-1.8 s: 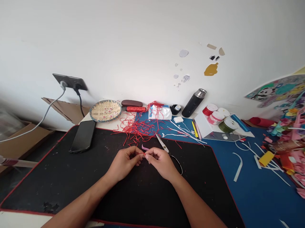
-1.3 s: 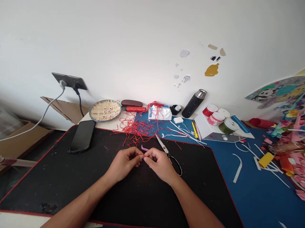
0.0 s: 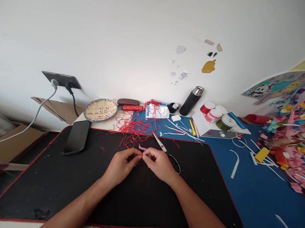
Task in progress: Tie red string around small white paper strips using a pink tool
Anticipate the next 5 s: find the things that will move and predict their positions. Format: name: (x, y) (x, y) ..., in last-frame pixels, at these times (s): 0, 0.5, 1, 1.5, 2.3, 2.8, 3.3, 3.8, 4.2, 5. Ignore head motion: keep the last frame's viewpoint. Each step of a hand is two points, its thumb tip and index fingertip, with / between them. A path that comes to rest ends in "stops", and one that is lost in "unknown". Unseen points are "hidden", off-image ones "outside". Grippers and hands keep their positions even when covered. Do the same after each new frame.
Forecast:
small folded white paper strip: hidden hidden (140, 158) (140, 157) (141, 157) (141, 155) (140, 154) (137, 145) (142, 155) (140, 158)
short red string: (142, 156) (141, 156) (140, 156) (140, 155) (141, 155) (140, 154) (139, 153) (135, 145) (142, 156) (140, 159)
left hand: (141, 156)/(143, 158) (141, 157)/(143, 159) (142, 154)/(141, 158) (142, 153)/(141, 156) (143, 155)/(143, 158) (141, 151)/(142, 155) (139, 147)/(137, 153) (134, 142)/(133, 146) (137, 153)/(139, 158) (137, 151)/(138, 156)
right hand: (144, 156)/(142, 160) (143, 157)/(142, 160) (143, 156)/(142, 156) (143, 156)/(141, 156) (143, 156)/(142, 158) (145, 155)/(144, 158) (144, 159)/(143, 162) (143, 160)/(142, 162) (146, 148)/(143, 154) (143, 152)/(142, 157)

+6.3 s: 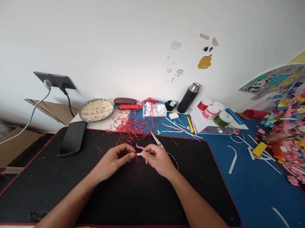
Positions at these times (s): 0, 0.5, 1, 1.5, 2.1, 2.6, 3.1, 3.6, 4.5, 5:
right hand: (141, 152)/(143, 155) (140, 153)/(142, 156) (141, 151)/(143, 154) (142, 149)/(143, 153) (142, 150)/(142, 153) (139, 155)/(141, 160) (139, 156)/(139, 161) (139, 157)/(139, 162) (139, 152)/(140, 156) (140, 151)/(142, 154)

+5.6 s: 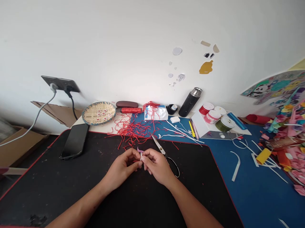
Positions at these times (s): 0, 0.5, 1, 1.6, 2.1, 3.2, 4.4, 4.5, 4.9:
left hand: (144, 161)/(140, 160) (141, 159)/(141, 160) (143, 158)/(141, 156) (143, 158)/(142, 154) (143, 157)/(142, 155) (142, 157)/(140, 160) (141, 157)/(141, 161) (141, 158)/(143, 160) (141, 158)/(143, 159)

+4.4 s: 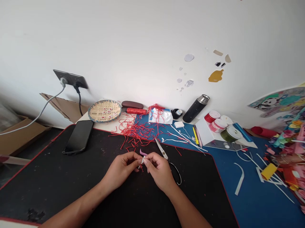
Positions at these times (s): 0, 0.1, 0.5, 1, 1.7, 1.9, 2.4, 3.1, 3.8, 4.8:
short red string: (142, 167) (142, 167) (142, 166) (141, 164) (141, 163) (138, 161) (140, 160) (142, 160) stops
left hand: (144, 160)/(144, 164) (144, 160)/(145, 163) (144, 161)/(146, 162) (143, 160)/(143, 160) (144, 165)/(146, 157) (143, 163)/(144, 158) (143, 160)/(141, 163) (145, 160)/(142, 164) (144, 159)/(140, 165) (141, 161)/(139, 166)
right hand: (144, 159)/(144, 163) (144, 159)/(144, 163) (144, 159)/(144, 163) (144, 158)/(143, 163) (145, 157)/(145, 162) (147, 155)/(147, 161) (145, 157)/(143, 159) (144, 158)/(144, 164) (144, 159)/(143, 161) (148, 157)/(150, 164)

